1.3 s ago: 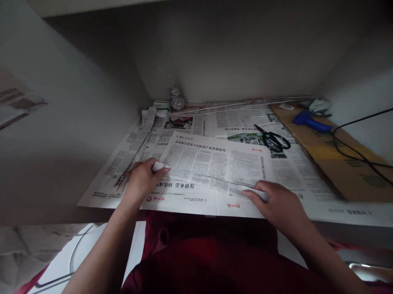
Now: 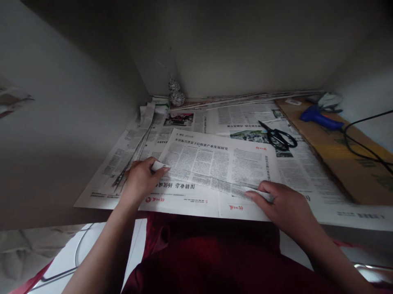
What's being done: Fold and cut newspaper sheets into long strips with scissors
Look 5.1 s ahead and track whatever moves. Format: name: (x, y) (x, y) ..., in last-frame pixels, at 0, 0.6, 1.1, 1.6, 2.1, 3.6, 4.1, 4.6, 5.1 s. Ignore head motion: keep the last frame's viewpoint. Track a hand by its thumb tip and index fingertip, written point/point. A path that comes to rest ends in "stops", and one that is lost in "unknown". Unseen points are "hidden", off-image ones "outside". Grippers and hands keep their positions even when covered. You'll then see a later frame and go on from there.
left hand: (166, 168)/(159, 170) (166, 167)/(160, 170) (166, 167)/(159, 170) (166, 167)/(158, 171) (163, 167)/(155, 161) (150, 176)/(163, 168) (178, 196)/(176, 171) (184, 217)/(185, 177) (184, 216)/(186, 177)

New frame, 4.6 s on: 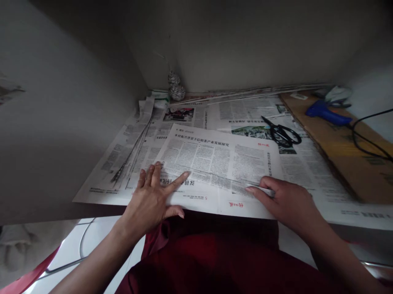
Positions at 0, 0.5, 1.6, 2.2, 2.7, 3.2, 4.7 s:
left hand: (183, 213)/(185, 174) (184, 213)/(186, 174) (181, 215)/(190, 176) (194, 224)/(194, 174) (206, 230)/(210, 179) (203, 226)/(215, 181) (204, 227)/(194, 175)
right hand: (249, 187)/(265, 197) (249, 186)/(265, 196) (249, 186)/(266, 196) (248, 186)/(264, 195) (255, 186)/(268, 195) (272, 190)/(277, 186) (209, 212)/(211, 183)

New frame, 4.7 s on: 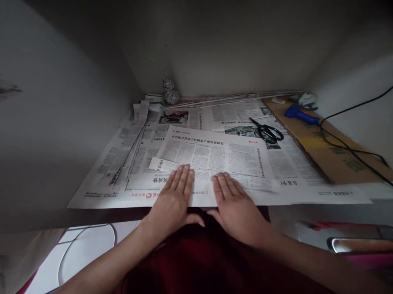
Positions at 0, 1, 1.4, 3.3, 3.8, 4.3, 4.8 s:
newspaper sheet: (212, 156) (210, 158) (210, 156) (219, 146) (220, 147) (220, 147) (216, 144)
narrow newspaper strip: (208, 175) (208, 176) (204, 174) (210, 160) (212, 161) (212, 161) (206, 157)
left hand: (206, 221)/(193, 172) (178, 206)/(168, 166) (214, 220)/(214, 178) (182, 149)/(176, 139) (192, 163)/(185, 153) (192, 164)/(186, 155) (218, 171)/(215, 165)
right hand: (209, 207)/(210, 179) (260, 210)/(272, 185) (226, 212)/(227, 182) unknown

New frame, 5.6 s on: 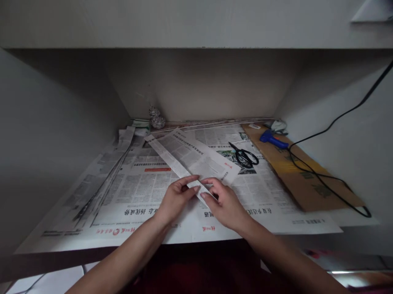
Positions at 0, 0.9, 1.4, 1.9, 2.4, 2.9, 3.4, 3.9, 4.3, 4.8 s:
newspaper sheet: (193, 161) (181, 156) (180, 156) (184, 157) stops
narrow newspaper strip: (178, 168) (165, 165) (164, 164) (167, 165) stops
black scissors: (243, 156) (240, 162) (228, 204) (220, 205) (220, 204) (220, 205) (221, 205) (222, 206) stops
left hand: (201, 187)/(198, 178) (196, 180)/(190, 167) (195, 183)/(184, 161) (196, 187)/(188, 162) (197, 187)/(189, 162) (196, 187)/(189, 162) (197, 187)/(190, 162) (197, 188)/(189, 162) (197, 189)/(190, 163) (195, 185)/(189, 164)
right hand: (203, 193)/(201, 185) (237, 167)/(237, 170) (222, 206)/(226, 216) (205, 206)/(220, 211) (205, 206)/(221, 210) (206, 208)/(222, 211) (206, 210)/(222, 211) (207, 210)/(221, 212) (208, 209)/(224, 213) (211, 209)/(226, 213)

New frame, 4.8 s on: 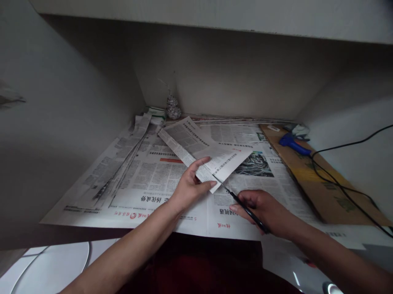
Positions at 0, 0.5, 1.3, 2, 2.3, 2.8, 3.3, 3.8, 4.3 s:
newspaper sheet: (203, 152) (208, 153) (210, 153) (215, 154) (216, 154) (226, 147) (215, 132) (220, 136) (219, 129)
narrow newspaper strip: (187, 158) (191, 160) (192, 159) (195, 161) (196, 160) (206, 154) (195, 145) (199, 149) (196, 145)
black scissors: (243, 206) (243, 205) (242, 202) (240, 200) (239, 200) (246, 193) (229, 177) (237, 183) (227, 168)
left hand: (216, 181)/(209, 159) (215, 180)/(209, 159) (217, 181)/(210, 160) (218, 182)/(213, 160) (219, 182)/(213, 161) (218, 162)/(216, 144) (205, 150)/(200, 129) (208, 155)/(205, 130) (206, 150)/(201, 125)
right hand: (229, 207)/(244, 213) (228, 205)/(242, 212) (227, 203)/(241, 212) (224, 195)/(236, 207) (225, 200)/(237, 208) (232, 183)/(237, 201) (217, 169)/(219, 184) (226, 172)/(224, 193) (214, 160)/(217, 176)

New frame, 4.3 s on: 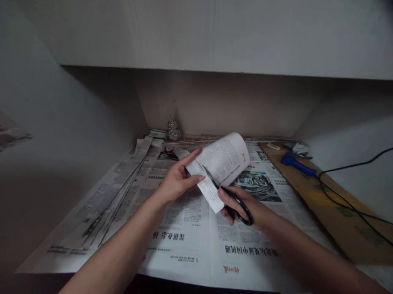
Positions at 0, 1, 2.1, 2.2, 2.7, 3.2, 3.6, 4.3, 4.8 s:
narrow newspaper strip: (196, 171) (199, 173) (200, 174) (202, 176) (202, 176) (201, 180) (206, 184) (204, 183) (202, 175)
left hand: (206, 177)/(200, 150) (210, 181)/(202, 151) (206, 177)/(200, 153) (208, 180)/(203, 155) (208, 180)/(203, 154) (202, 171)/(193, 149) (209, 179)/(201, 151) (202, 171)/(192, 148) (207, 176)/(198, 148)
right hand: (215, 189)/(220, 206) (213, 198)/(220, 205) stops

